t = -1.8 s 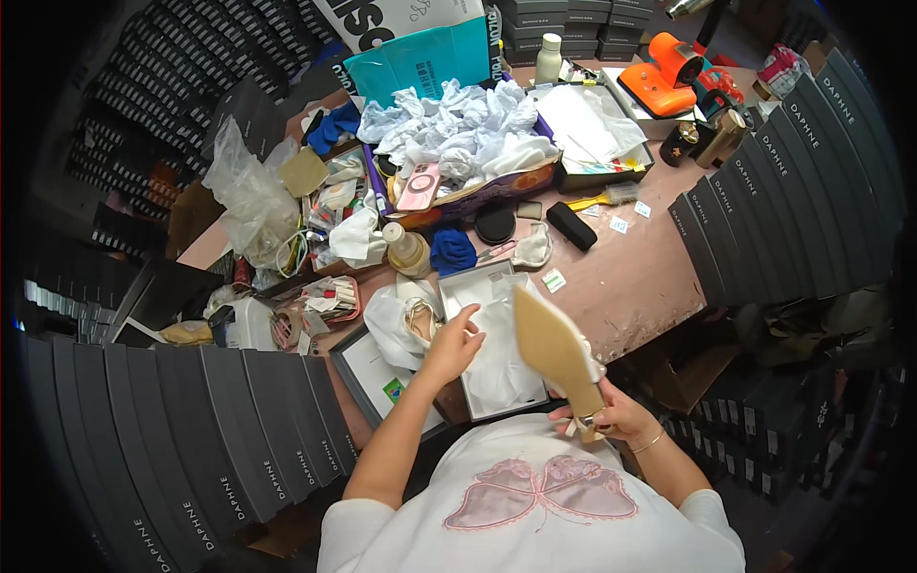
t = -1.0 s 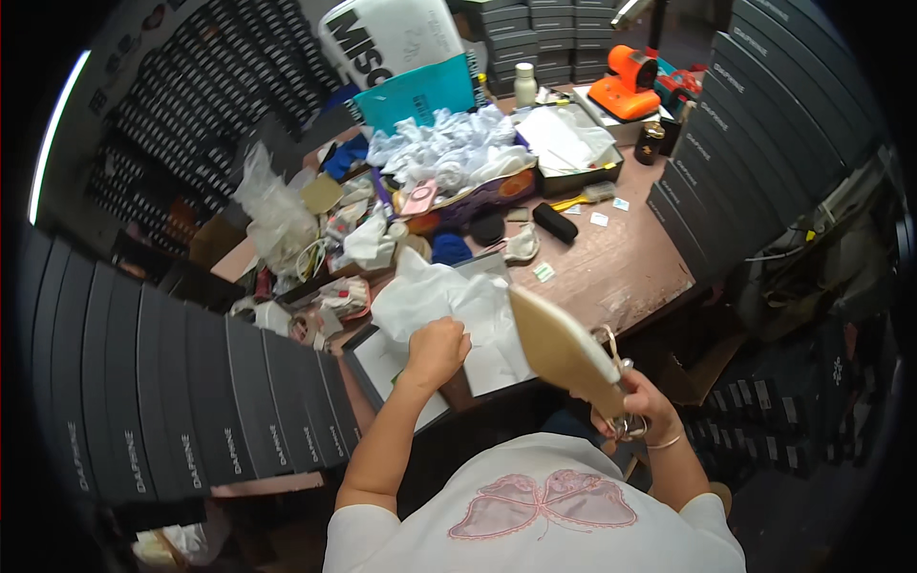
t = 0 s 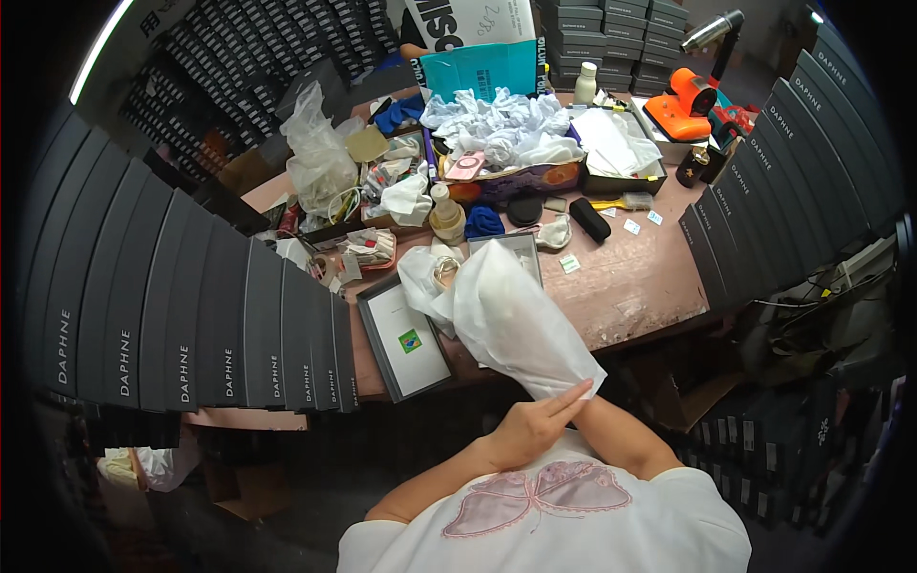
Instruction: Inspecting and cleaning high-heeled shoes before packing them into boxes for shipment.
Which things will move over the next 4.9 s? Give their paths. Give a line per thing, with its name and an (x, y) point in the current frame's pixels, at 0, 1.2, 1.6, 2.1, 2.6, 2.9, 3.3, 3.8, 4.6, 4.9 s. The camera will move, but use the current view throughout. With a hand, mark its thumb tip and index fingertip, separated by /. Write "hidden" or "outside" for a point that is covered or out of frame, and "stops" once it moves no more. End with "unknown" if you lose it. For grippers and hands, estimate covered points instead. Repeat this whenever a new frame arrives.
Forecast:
white high-heeled shoe: (507, 304) (611, 336) (626, 306) hidden hidden hidden hidden hidden hidden hidden
white shoe dust bag: (521, 322) (611, 333) (626, 305) (500, 365) (503, 366) (504, 365) (505, 366) (500, 356) (510, 342) (514, 351)
white divider sheet: hidden (505, 289) (517, 263) (518, 304) (519, 321) (520, 325) (525, 318) (524, 317) (513, 272) (514, 273)
left hand: (554, 424)/(578, 400) (522, 322)/(535, 310) (499, 269)/(498, 262) (497, 321)/(505, 313) (491, 344)/(507, 329) (493, 343)/(506, 330) (491, 344)/(507, 328) (496, 329)/(507, 323) (484, 306)/(499, 281) (503, 357)/(531, 335)
right hand: (510, 322)/(497, 307) (611, 334)/(610, 320) (615, 324)/(615, 308) (509, 352)/(507, 335) (509, 349)/(505, 343) (514, 353)/(508, 345) (522, 349)/(517, 340) (520, 344)/(522, 336) (513, 369)/(515, 366) (518, 373)/(519, 369)

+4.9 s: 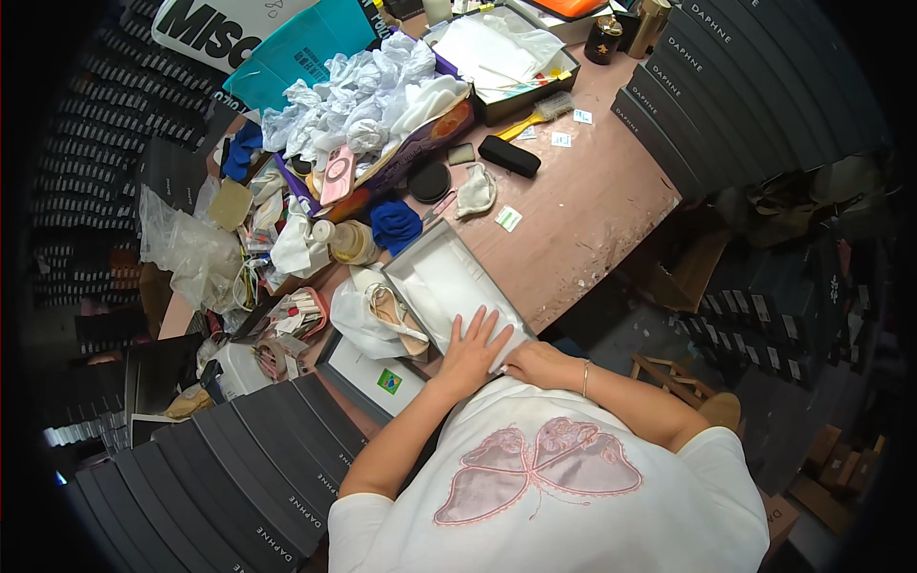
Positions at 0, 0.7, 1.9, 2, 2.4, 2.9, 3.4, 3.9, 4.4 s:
white shoe dust bag: (494, 348) (474, 342) (477, 336) (476, 336) (484, 348) (486, 341) (479, 335) stops
white divider sheet: (453, 292) (436, 297) (436, 293) (435, 293) (428, 296) (430, 299) (421, 286) stops
small white packet: hidden hidden hidden hidden hidden hidden hidden (720, 253) (491, 306)
left hand: (486, 362)/(504, 327) (475, 376)/(476, 370) (476, 371)/(482, 363) (476, 371)/(483, 363) (481, 357)/(493, 341) (482, 330)/(486, 318) (475, 321)/(482, 306) (463, 338)/(473, 317) (456, 340)/(447, 303)
right hand: (510, 374)/(509, 366) (499, 338)/(496, 324) (495, 336)/(491, 332) (492, 337)/(488, 334) (678, 236)/(677, 230) (580, 241)/(587, 240) (717, 229)/(729, 220) (730, 235)/(733, 234) (504, 317)/(494, 285)

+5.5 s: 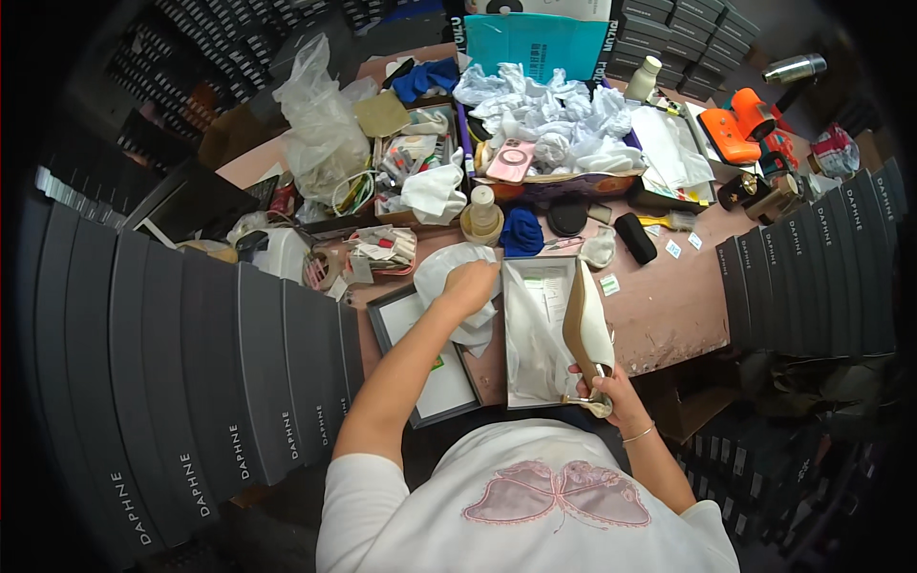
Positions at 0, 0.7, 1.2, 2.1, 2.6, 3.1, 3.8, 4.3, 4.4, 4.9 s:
white high-heeled shoe: (589, 337) (521, 360) (452, 375) (607, 411) hidden hidden hidden hidden hidden hidden
white shoe dust bag: (451, 286) (453, 297) (402, 326) (587, 385) (520, 396) (559, 337) (566, 314) (543, 316) (547, 317) hidden
gray DAPHNE shoebox lid: (423, 358) (423, 358) (423, 358) (423, 358) (423, 358) (423, 358) (423, 358) (416, 349) (438, 342) (539, 326)
left hand: (489, 279)/(493, 266) (462, 330)/(470, 301) (424, 375)/(418, 347) (591, 482)/(616, 472) (512, 433)/(499, 393) (503, 372)/(490, 322) (561, 325)/(556, 314) (469, 390)/(457, 398) (456, 407)/(452, 411) (503, 343)/(500, 335)
right hand: (595, 382)/(582, 359) (536, 368)/(508, 355) (455, 394)/(451, 354) (613, 384)/(589, 374) (529, 450)/(521, 421) (582, 453)/(560, 396) (580, 339)/(581, 310) (544, 369)/(544, 343) (552, 369)/(556, 339) (561, 319)/(569, 311)

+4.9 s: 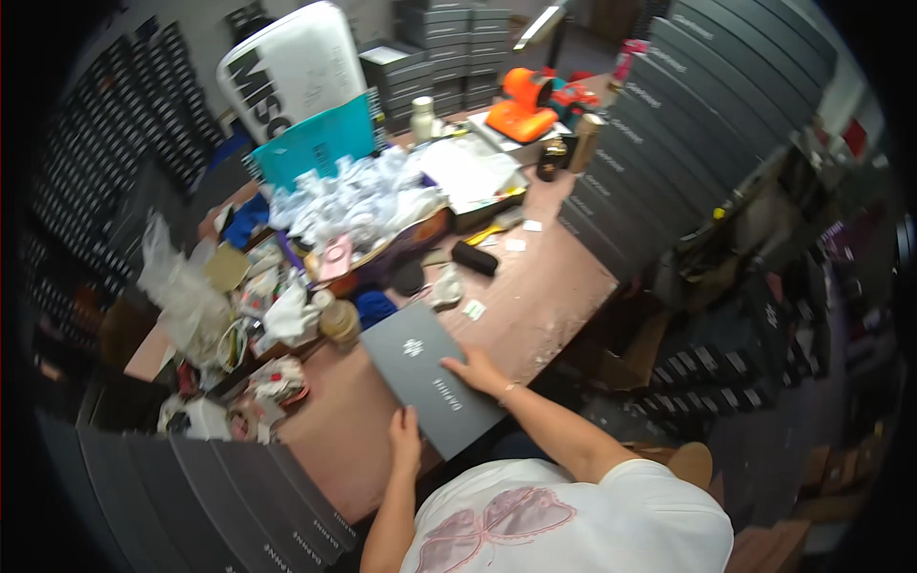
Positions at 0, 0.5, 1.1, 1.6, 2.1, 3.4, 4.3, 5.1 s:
gray shoebox base: (437, 390) (437, 369) hidden outside hidden hidden hidden hidden
gray DAPHNE shoebox lid: (433, 378) (434, 357) hidden hidden hidden hidden hidden hidden
gray shoebox base: hidden hidden hidden hidden hidden (484, 507) (438, 426) (431, 407)
gray DAPHNE shoebox lid: hidden hidden hidden hidden hidden (492, 509) (451, 419) (362, 479)
left hand: (411, 410)/(408, 405) (415, 402)/(425, 385) unknown
right hand: (446, 362)/(451, 351) (466, 376)/(464, 324) unknown

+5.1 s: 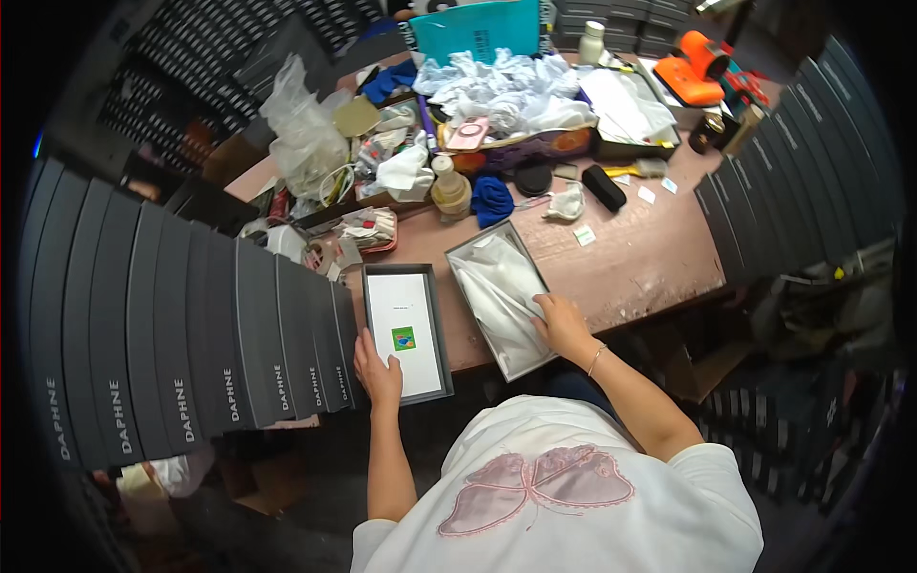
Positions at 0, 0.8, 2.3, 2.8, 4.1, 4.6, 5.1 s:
gray DAPHNE shoebox lid: (404, 332) (390, 345) stops
white shoe dust bag: (507, 294) (519, 290) (474, 306) (463, 282) (380, 313) stops
crumpled paper stuffing ball: hidden hidden hidden hidden (469, 335) (492, 257) (492, 257)
left hand: (408, 350)/(387, 326) (511, 324)/(499, 302) (447, 322)/(444, 301) (371, 259)/(384, 241) (494, 372)/(477, 337) (478, 360)/(469, 337) (436, 298)/(443, 293)
right hand: (523, 331)/(527, 315) (533, 286)/(522, 254) (510, 331)/(504, 313) (532, 305)/(520, 289) (489, 357)/(478, 331) (466, 343)/(466, 326) (436, 347)/(456, 342)

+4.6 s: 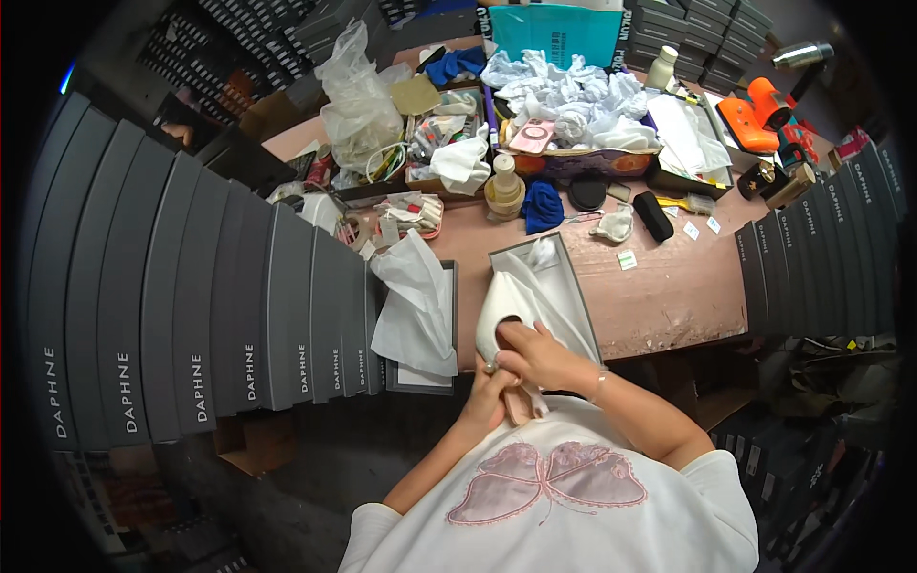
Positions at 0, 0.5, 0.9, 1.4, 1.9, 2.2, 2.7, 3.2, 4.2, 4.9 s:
white high-heeled shoe: (507, 341) (505, 354) (499, 349) (513, 360) (515, 362) (514, 357) (512, 355) (513, 339) (516, 339) (429, 301)
crumpled paper stuffing ball: (542, 255) (542, 255) (542, 255) (542, 255) (542, 255) (542, 255) (542, 255) (542, 255) (516, 345) hidden
shoe in white dust bag: (552, 308) (552, 308) (552, 308) (552, 308) (552, 308) (552, 308) (552, 308) (552, 308) (552, 308) (533, 308)
left hand: (510, 370)/(503, 344) (476, 299)/(481, 293) (479, 294)/(484, 281) (490, 296)/(497, 290) (492, 296)/(495, 287) (487, 292)/(494, 282) (489, 292)/(496, 283) (488, 335)/(507, 331) (522, 375)/(500, 326) (424, 310)/(396, 290)
right hand: (502, 351)/(502, 333) (473, 352)/(488, 347) (512, 374)/(496, 353) (487, 336)/(505, 330) (487, 333)/(500, 332) (488, 332)/(493, 329) (503, 367)/(505, 357) (501, 376)/(503, 355) (534, 362)/(518, 344) (532, 349)/(545, 308)

